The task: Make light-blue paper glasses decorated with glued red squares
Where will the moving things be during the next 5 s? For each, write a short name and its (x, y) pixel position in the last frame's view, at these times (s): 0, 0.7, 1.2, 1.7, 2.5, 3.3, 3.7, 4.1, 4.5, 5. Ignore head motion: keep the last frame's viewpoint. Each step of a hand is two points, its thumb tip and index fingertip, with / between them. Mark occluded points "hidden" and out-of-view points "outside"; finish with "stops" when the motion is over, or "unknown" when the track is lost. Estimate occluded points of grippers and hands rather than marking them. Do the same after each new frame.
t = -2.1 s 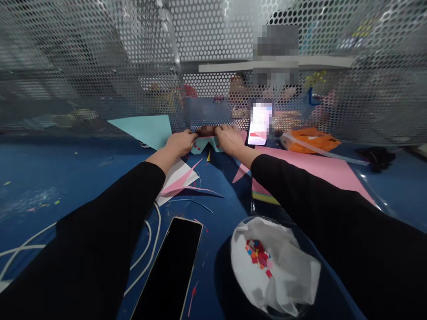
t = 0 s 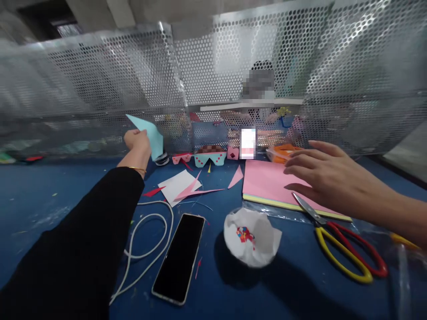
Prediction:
light-blue paper sheet: hidden hidden outside (382, 278) (313, 274) (292, 302) (293, 312) (289, 298) (288, 297) (290, 294)

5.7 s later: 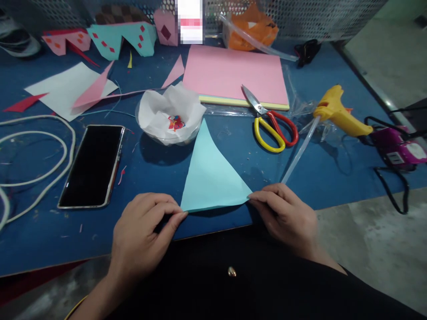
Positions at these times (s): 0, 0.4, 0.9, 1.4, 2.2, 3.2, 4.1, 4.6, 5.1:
light-blue paper sheet: (210, 177) (210, 175) (209, 183) (209, 181) (209, 182) (209, 176) (208, 182) (209, 182) (183, 169)
left hand: (181, 210)/(181, 215) (179, 208)/(178, 214) (179, 220)/(182, 225) (183, 212)/(180, 217) (182, 211)/(179, 215) (205, 221)/(222, 204) (183, 226)/(187, 210) (190, 211)/(194, 210) (187, 125)/(190, 124)
right hand: (255, 198)/(249, 197) (253, 199)/(249, 199) (253, 199)/(249, 201) (251, 197)/(251, 200) (250, 196)/(252, 200) (242, 223)/(228, 213) (241, 213)/(232, 202) (235, 200)/(224, 197) (224, 95)/(236, 127)

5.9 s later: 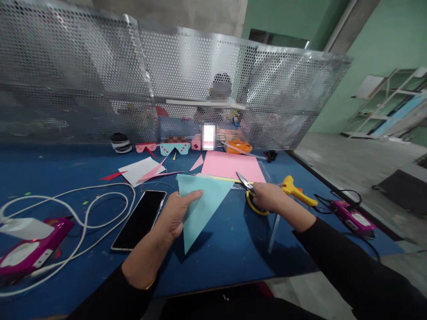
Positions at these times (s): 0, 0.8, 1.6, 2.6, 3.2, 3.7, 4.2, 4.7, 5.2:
light-blue paper sheet: (200, 203) (209, 193) (214, 253) (216, 240) (215, 240) (216, 239) (218, 238) (218, 238) (216, 246)
left hand: (207, 191)/(203, 190) (209, 193)/(209, 190) (204, 234)/(222, 226) (203, 264)/(199, 273) (203, 261)/(191, 274) (200, 261)/(202, 256) (209, 268)/(228, 261) (215, 278)/(225, 266) (185, 285)/(195, 267)
right hand: (248, 195)/(249, 188) (246, 183)/(239, 187) (241, 254)/(247, 257) (244, 252)/(247, 260) (243, 254)/(250, 260) (246, 254)/(252, 262) (255, 250)/(259, 254) (243, 297)/(232, 265) (246, 280)/(238, 264)

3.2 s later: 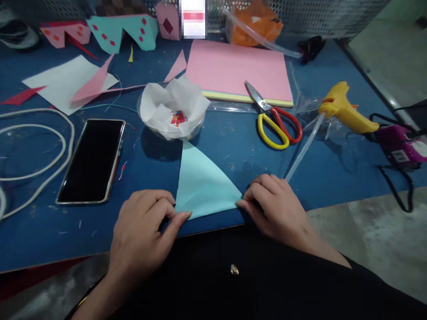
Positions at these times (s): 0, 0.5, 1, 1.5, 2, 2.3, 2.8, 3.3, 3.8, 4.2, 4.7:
light-blue paper sheet: (202, 184) (204, 183) (207, 183) (206, 184) (202, 194) (200, 191) (192, 191) (224, 142) (194, 135) (190, 131) (190, 136)
left hand: (185, 210)/(172, 223) (182, 212)/(185, 205) (193, 221)/(219, 208) (201, 229)/(215, 214) (162, 239)/(173, 221) (190, 228)/(194, 216) (196, 241)/(197, 227) unknown
right hand: (239, 198)/(247, 202) (243, 198)/(250, 204) (257, 194)/(261, 198) (236, 240)/(225, 212) (241, 226)/(233, 210) (229, 216)/(229, 215) (212, 212)/(207, 207) (310, 102)/(328, 142) (238, 112)/(258, 136) (236, 108)/(244, 135) (238, 109)/(244, 132)

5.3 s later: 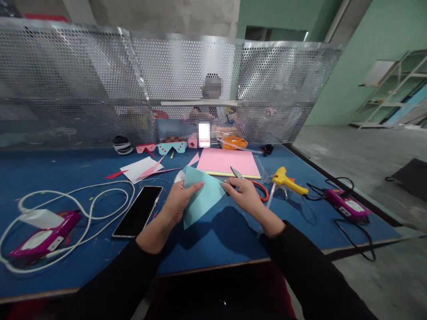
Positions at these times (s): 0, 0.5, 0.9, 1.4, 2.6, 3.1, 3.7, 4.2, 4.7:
light-blue paper sheet: (202, 194) (199, 191) (195, 190) (189, 189) (188, 190) (182, 186) (183, 186) (185, 190) (190, 191)
scissors with red and yellow handles: (243, 179) (244, 183) (242, 181) (247, 178) (247, 183) (244, 191) (244, 192) (243, 194) (243, 200)
left hand: (209, 184)/(204, 183) (202, 180)/(197, 181) (198, 179)/(196, 183) (191, 177)/(189, 181) (193, 183)/(189, 186) (187, 179)/(184, 181) (189, 179)/(185, 181) (193, 183)/(190, 184) (195, 185)/(191, 187)
right hand: (221, 183)/(230, 194) (238, 183)/(238, 181) (240, 187)/(243, 183) (243, 182)/(238, 174) (261, 176)/(230, 189) (261, 182)/(237, 202) (259, 182)/(249, 207) (256, 182)/(231, 206) (255, 187)/(230, 214)

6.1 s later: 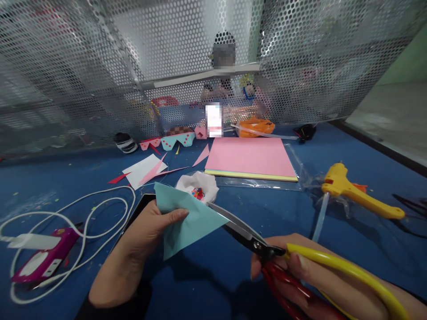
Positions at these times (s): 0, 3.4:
light-blue paper sheet: (185, 220) (205, 249)
left hand: (191, 213)/(188, 209) (212, 237)/(212, 230)
right hand: (283, 256)/(254, 274) (288, 259)/(252, 248)

